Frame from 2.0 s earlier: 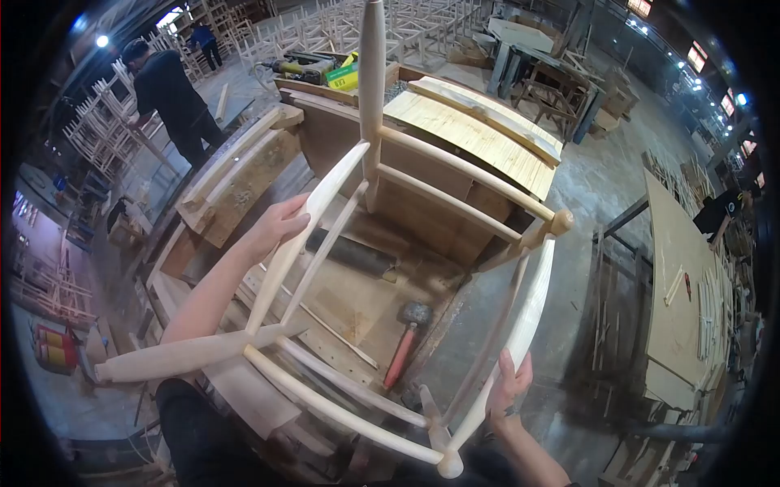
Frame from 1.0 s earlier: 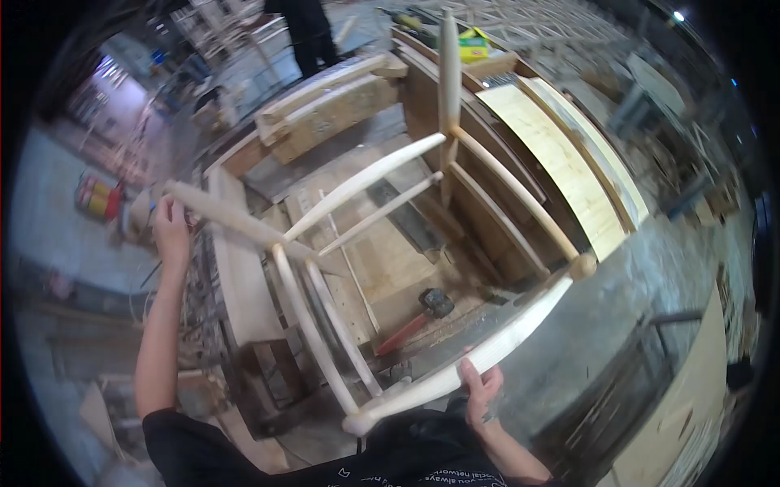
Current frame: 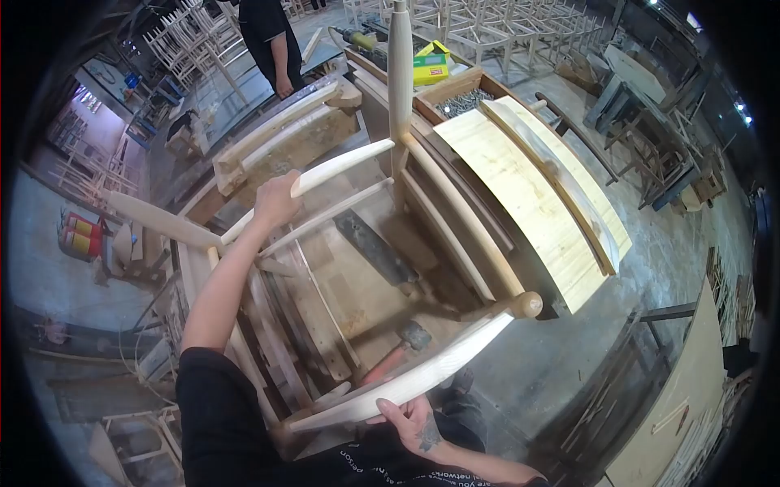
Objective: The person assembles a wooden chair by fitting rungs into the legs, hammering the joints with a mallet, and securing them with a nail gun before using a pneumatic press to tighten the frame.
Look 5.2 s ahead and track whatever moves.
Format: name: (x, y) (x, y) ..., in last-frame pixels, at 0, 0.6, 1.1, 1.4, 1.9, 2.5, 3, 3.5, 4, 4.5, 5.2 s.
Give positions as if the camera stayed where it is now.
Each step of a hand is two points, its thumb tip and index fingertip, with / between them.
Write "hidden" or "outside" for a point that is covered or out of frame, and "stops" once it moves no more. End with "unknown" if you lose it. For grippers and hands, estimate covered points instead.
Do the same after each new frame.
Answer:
pale wooden chair frame: (372, 262) (329, 214) (328, 204) (333, 204) (345, 233) (354, 239) (347, 249) (352, 245) (354, 238) (355, 243) (343, 238)
left hand: (297, 193)/(298, 181) (281, 161)/(283, 152) (287, 158)/(286, 149) (303, 154)/(292, 135) (357, 319)/(345, 285) (366, 315)/(351, 285) (371, 316)/(350, 289) (355, 347)/(350, 343) (355, 349)/(348, 344) (339, 363)/(330, 358) (320, 348)/(312, 346)
right hand: (381, 402)/(384, 380) (327, 342)/(338, 322) (339, 310)/(348, 292) (337, 310)/(343, 291) (386, 310)/(383, 304) (425, 280)/(427, 270) (429, 285)/(425, 270) (426, 284)/(423, 277) (424, 281)/(423, 274) (441, 295)/(442, 287) (456, 297)/(461, 295)

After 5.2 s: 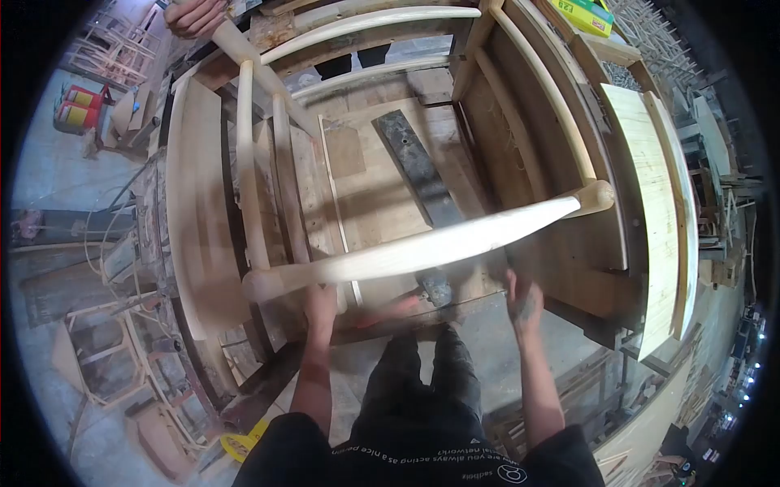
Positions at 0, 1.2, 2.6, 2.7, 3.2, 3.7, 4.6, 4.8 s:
pale wooden chair frame: (408, 152) (423, 182) (408, 119) (410, 121) (404, 123) (404, 122) (407, 131) (408, 130)
curved wooden brace with metal strip: (682, 213) (691, 175) (509, 376) (506, 372) (507, 366) (507, 376) (493, 388) (494, 388)
left hand: (325, 276)/(315, 271) (378, 370)/(380, 358) (381, 27)/(380, 23) (378, 26)/(380, 24) (378, 26)/(379, 25) (381, 28)/(376, 11) (342, 30)/(340, 28) (341, 28)/(340, 27)
right hand: (513, 273)/(515, 271) (693, 226)/(704, 211) (514, 395)/(524, 378) (512, 391)/(522, 373) (513, 381)/(522, 360) (512, 393)/(522, 370) (498, 405)/(505, 386) (501, 401)/(510, 382)

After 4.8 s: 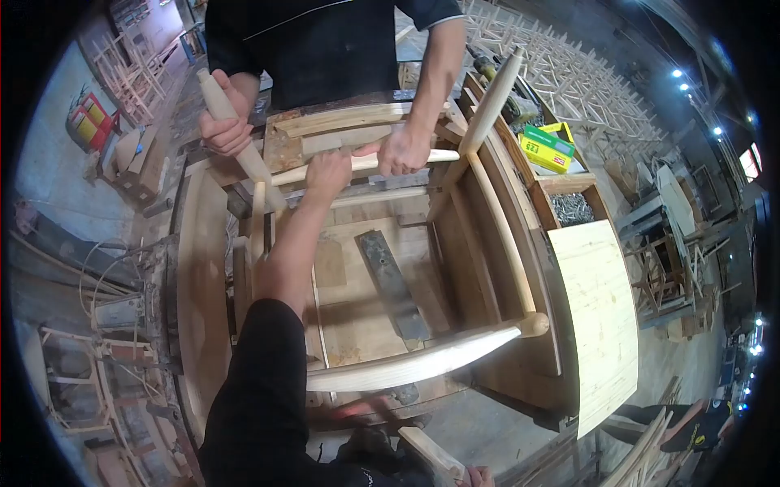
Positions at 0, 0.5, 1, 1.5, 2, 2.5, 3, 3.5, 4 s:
curved wooden brace with metal strip: (456, 470) (457, 456) (436, 369) (423, 366) (406, 367) (401, 363) (398, 368) (395, 368) (392, 361)
left hand: (342, 161)/(341, 157) (373, 190)/(357, 167) (366, 404)/(353, 368) (360, 395)/(347, 372) (372, 391)/(363, 365) (390, 486)/(367, 475) (372, 391)/(358, 362) (375, 388)/(371, 371) (383, 394)/(370, 371)
right hand: (463, 480)/(470, 465) (498, 467)/(502, 444) (435, 379)/(431, 358) (438, 382)/(437, 350) (395, 401)/(379, 358) (395, 391)/(393, 356) (395, 387)/(393, 353) (396, 385)/(394, 357) (396, 387)/(394, 349)

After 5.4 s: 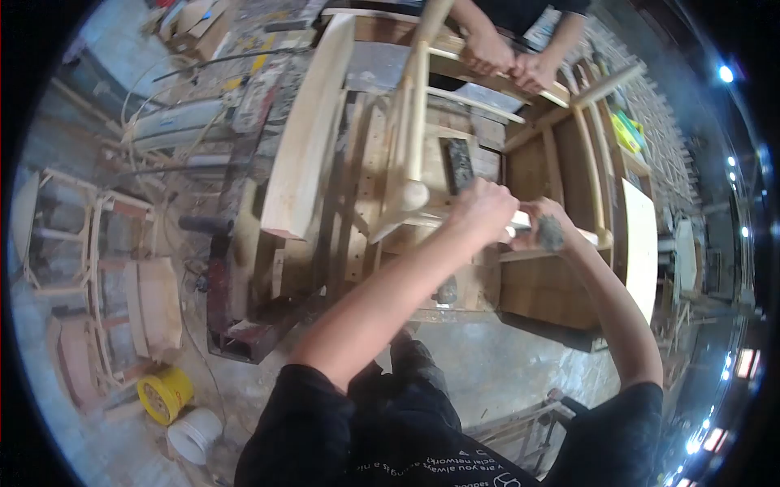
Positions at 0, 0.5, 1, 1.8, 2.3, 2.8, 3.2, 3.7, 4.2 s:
curved wooden brace with metal strip: (518, 219) (535, 224) (531, 225) (517, 215) stops
left hand: (503, 238)/(492, 217) (514, 247)/(513, 189) (501, 246)/(492, 210) (158, 237)/(130, 215) (181, 327)/(166, 306) (180, 347)/(171, 318) (178, 344)/(169, 317) (177, 337)/(171, 315) (177, 332)/(172, 310)
right hand: (515, 245)/(513, 218) (564, 279)/(602, 250) (508, 244)/(519, 178) (509, 237)/(518, 210) stops

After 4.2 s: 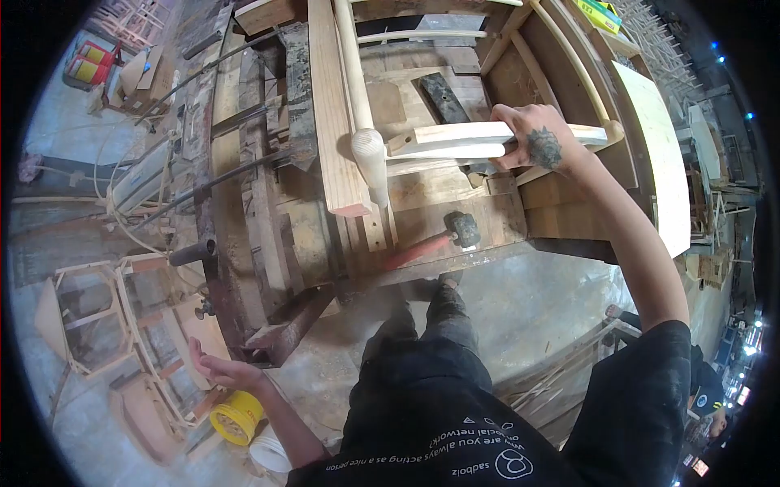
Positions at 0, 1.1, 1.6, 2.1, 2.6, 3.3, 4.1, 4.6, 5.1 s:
curved wooden brace with metal strip: (500, 134) (509, 135) (514, 132) (506, 133) (528, 129) (502, 131) (534, 140) (533, 147) (533, 155)
left hand: (199, 361)/(192, 342) (198, 356)/(192, 338) (393, 209)/(374, 179) (501, 147)/(483, 128) (503, 149)/(488, 128) (133, 322)/(139, 316) (168, 193)/(167, 192) stops
right hand: (500, 155)/(497, 121) (503, 161)/(508, 126) (500, 164)/(505, 126) (599, 149)/(597, 132) (591, 152)/(585, 85) (493, 162)/(497, 128) (524, 169)/(528, 136) (524, 160)/(529, 133) (527, 155)/(537, 134)

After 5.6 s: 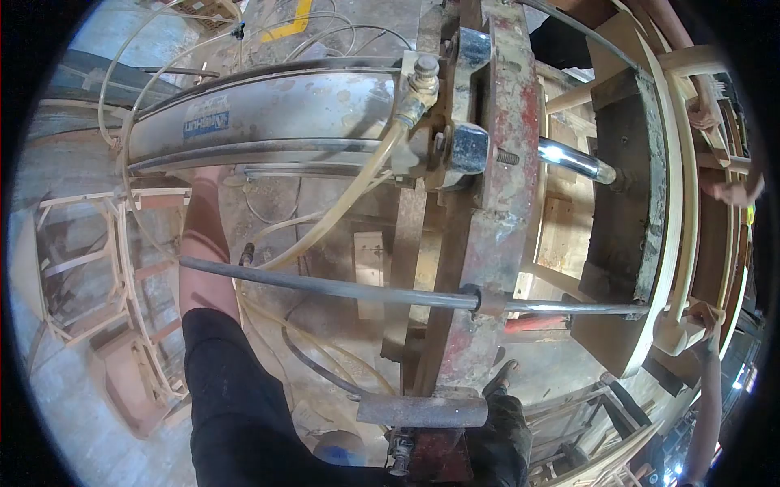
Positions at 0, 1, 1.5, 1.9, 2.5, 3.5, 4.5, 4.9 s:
left hand: (230, 139)/(224, 132) (230, 147)/(225, 136) (233, 153)/(224, 140) (230, 154)/(225, 144) (238, 146)/(225, 137) (230, 159)/(217, 157) (635, 475)/(642, 478) (682, 348)/(692, 333)
right hand: (682, 327)/(696, 318) (684, 328)/(696, 317) (683, 328)/(695, 318) (686, 330)/(696, 317) (685, 330)/(696, 316) (681, 331)/(694, 312) (677, 339)/(693, 307) (673, 345)/(687, 313)

